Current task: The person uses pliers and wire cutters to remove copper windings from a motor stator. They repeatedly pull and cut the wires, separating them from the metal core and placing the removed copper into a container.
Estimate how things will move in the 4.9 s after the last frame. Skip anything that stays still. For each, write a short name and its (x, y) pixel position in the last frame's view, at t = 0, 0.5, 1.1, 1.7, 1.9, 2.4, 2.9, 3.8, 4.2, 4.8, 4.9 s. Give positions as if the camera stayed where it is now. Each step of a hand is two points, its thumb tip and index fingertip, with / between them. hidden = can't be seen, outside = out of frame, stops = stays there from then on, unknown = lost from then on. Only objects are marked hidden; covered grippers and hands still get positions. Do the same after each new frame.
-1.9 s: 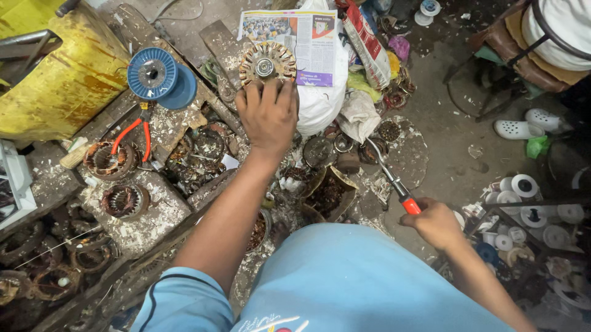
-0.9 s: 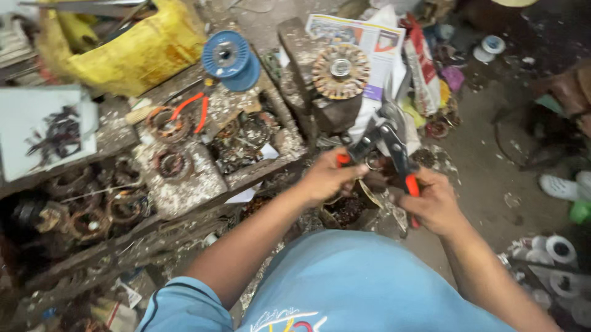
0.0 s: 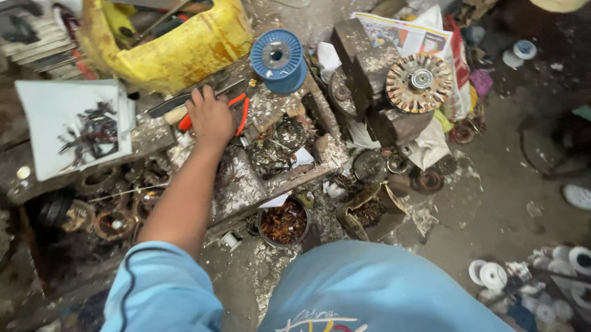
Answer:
round motor stator with shaft: (418, 83) (418, 83) (418, 83) (418, 83) (418, 83) (418, 83) (408, 99) (398, 101) (388, 104) (390, 105) (393, 106)
long-nose pliers with orange-red handles: (242, 101) (231, 120) (210, 116) (133, 97) (97, 90) (298, 124) (469, 196) (481, 225) (463, 191) (453, 170) (442, 171)
left hand: (221, 110)/(216, 102) (223, 114)/(207, 118) (189, 117)/(192, 127) (136, 95)/(118, 84) (117, 90)/(107, 90) (281, 125)/(282, 124) (408, 135)/(431, 83) (434, 123)/(404, 73) (420, 129)/(370, 94) (426, 88)/(416, 82) (424, 87)/(416, 86)
right hand: (444, 279)/(443, 268) (453, 297)/(449, 288) (426, 239)/(426, 231) (441, 235)/(438, 220) (439, 233)/(441, 222) (419, 201)/(422, 169) (471, 214)/(474, 218) (480, 236)/(482, 240) (480, 210)/(485, 196) (459, 204)/(447, 178) (443, 201)/(432, 175)

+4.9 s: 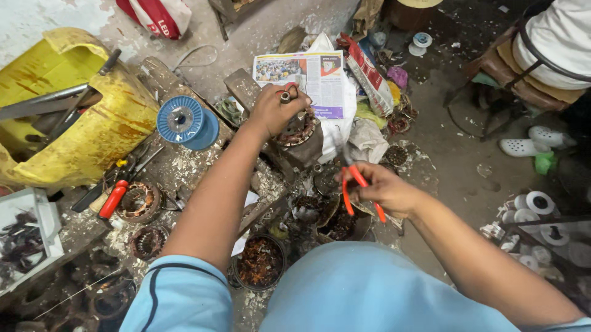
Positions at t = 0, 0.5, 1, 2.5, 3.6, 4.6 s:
long-nose pliers with orange-red handles: (351, 170) (338, 171) (328, 164) (373, 220) (382, 211) (337, 176)
right hand: (359, 198)/(342, 177) (353, 201)/(331, 180) (339, 193)/(329, 182) (385, 252)/(370, 234) (390, 229)/(379, 219) (349, 208)/(328, 183)

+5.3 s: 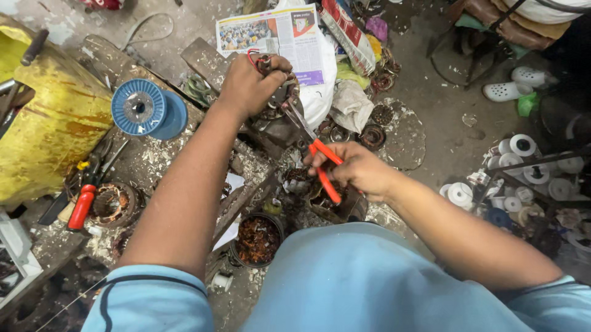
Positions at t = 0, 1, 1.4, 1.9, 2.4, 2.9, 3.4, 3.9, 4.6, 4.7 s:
long-nose pliers with orange-red handles: (316, 146) (374, 169) (384, 200) (341, 138) (332, 131) (347, 138) (384, 198) (314, 143) (312, 141) (318, 141)
left hand: (282, 75)/(285, 69) (283, 72)/(285, 66) (296, 57)/(295, 38) (291, 70)/(286, 63) (289, 80)/(284, 73) (287, 80)/(283, 74) (285, 66)/(279, 66) (284, 76)/(283, 72) (290, 71)/(283, 71) (290, 70)/(282, 71)
right hand: (333, 182)/(319, 170) (383, 188)/(377, 184) (384, 218)/(380, 210) (352, 170)/(330, 155) (353, 162)/(332, 150) (364, 167)/(354, 160) (393, 212)/(387, 207) (337, 176)/(310, 156) (330, 176)/(311, 158) (342, 177)/(316, 155)

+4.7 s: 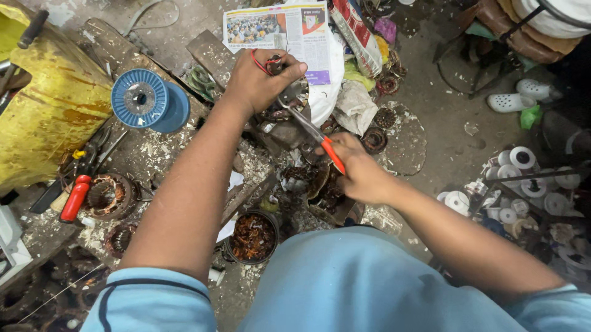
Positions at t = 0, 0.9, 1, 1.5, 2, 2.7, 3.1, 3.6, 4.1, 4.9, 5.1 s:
long-nose pliers with orange-red handles: (325, 143) (347, 171) (374, 186) (368, 185) (330, 150) (351, 143) (393, 224) (325, 160) (312, 157) (388, 222) (370, 189)
left hand: (304, 69)/(294, 69) (301, 65)/(284, 71) (300, 65)/(276, 73) (287, 55)/(257, 57) (301, 69)/(292, 68) (302, 71)/(291, 70) (297, 55)/(275, 69) (301, 66)/(290, 67) (301, 66)/(287, 72) stops
right hand: (346, 181)/(322, 156) (362, 190)/(358, 187) (382, 202)/(375, 197) (379, 210)/(366, 199) (342, 188)/(322, 166) (359, 177)/(354, 171) (400, 233)/(399, 229) (346, 202)/(320, 167) (326, 198)/(305, 171) (395, 233)/(394, 227) (387, 220)/(369, 202)

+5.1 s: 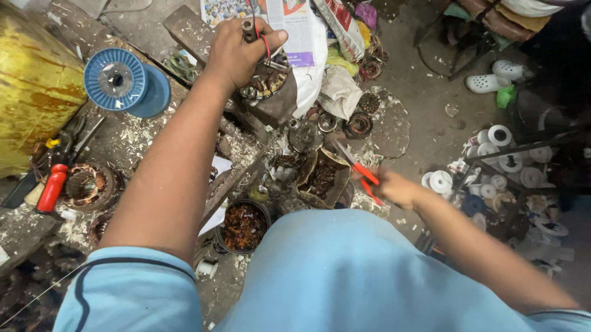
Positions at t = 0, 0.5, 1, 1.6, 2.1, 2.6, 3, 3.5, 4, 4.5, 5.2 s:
long-nose pliers with orange-red handles: (357, 168) (315, 119) (306, 118) (381, 199) (306, 129) (321, 135) (376, 199) (312, 139) (307, 124) (379, 202) (312, 126)
left hand: (281, 40)/(268, 45) (280, 42)/(268, 46) (280, 43)/(267, 48) (256, 34)/(252, 40) (270, 41)/(264, 40) (271, 45)/(266, 42) (261, 36)/(250, 32) (272, 47)/(265, 35) (271, 47)/(266, 42) (265, 32)/(233, 35) (279, 49)/(261, 34)
right hand: (376, 197)/(358, 181) (349, 155)/(315, 135) (323, 150)/(317, 145) (390, 211)/(385, 204) (335, 167)/(305, 137) (341, 161)/(332, 155) (384, 207)/(374, 195) (340, 176)/(312, 150) (321, 151)/(311, 146) (390, 212)/(384, 207) (332, 162)/(307, 142)

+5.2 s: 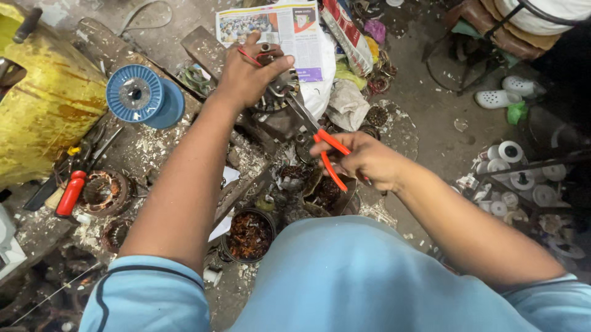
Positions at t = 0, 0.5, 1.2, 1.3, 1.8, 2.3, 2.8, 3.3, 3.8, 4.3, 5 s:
long-nose pliers with orange-red handles: (320, 136) (311, 126) (386, 217) (371, 192) (297, 146) (290, 139) (349, 170) (382, 205) (359, 160) (344, 115) (316, 100)
left hand: (292, 63)/(276, 48) (296, 68)/(281, 57) (258, 102)/(267, 53) (247, 106)/(257, 55) (240, 108)/(250, 62) (241, 107)/(245, 65) (242, 106)/(248, 67) (254, 109)/(253, 64) (297, 88)/(260, 71) (271, 96)/(260, 85) (268, 94)/(264, 90)
right hand: (339, 170)/(315, 150) (328, 159)/(322, 149) (391, 225)/(388, 222) (384, 215)/(373, 205) (322, 181)/(292, 155) (306, 181)/(296, 157) (356, 193)/(348, 185) (388, 217)/(387, 214) (373, 182)/(366, 166) (355, 136)/(354, 120) (337, 124)/(329, 107)

